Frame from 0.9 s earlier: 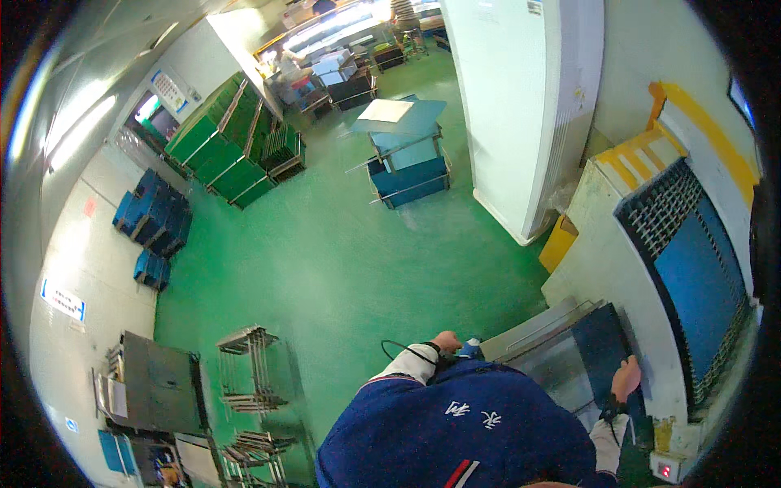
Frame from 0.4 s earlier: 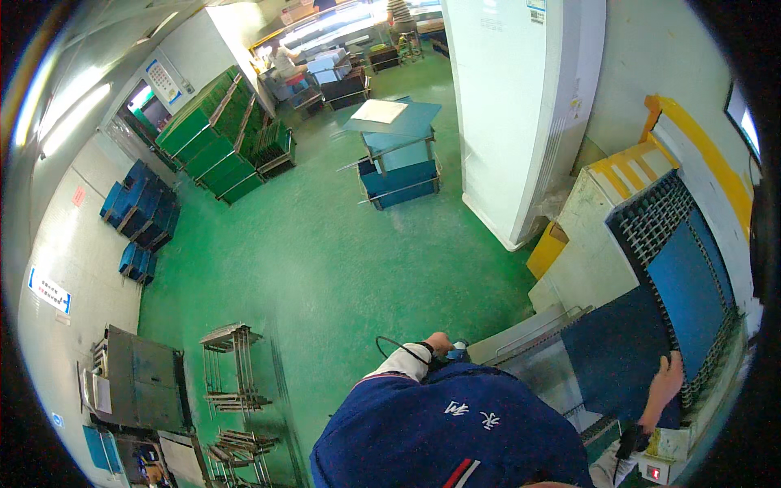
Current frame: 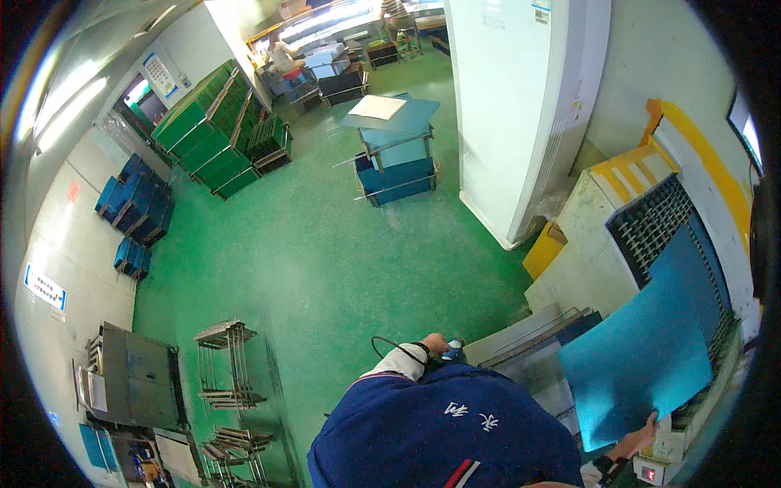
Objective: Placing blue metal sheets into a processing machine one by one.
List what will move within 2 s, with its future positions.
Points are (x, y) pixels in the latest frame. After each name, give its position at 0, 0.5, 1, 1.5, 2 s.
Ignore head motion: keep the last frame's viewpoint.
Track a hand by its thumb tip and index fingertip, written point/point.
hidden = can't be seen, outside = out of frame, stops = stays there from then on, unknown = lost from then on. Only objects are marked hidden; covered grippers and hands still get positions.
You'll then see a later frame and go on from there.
blue metal sheet: (635, 364) (640, 356) (623, 351) (624, 350) (635, 348)
right hand: (652, 415)/(654, 414) (612, 410)/(618, 406) (596, 388)/(586, 383) (596, 388)/(585, 383) (617, 385)/(610, 379)

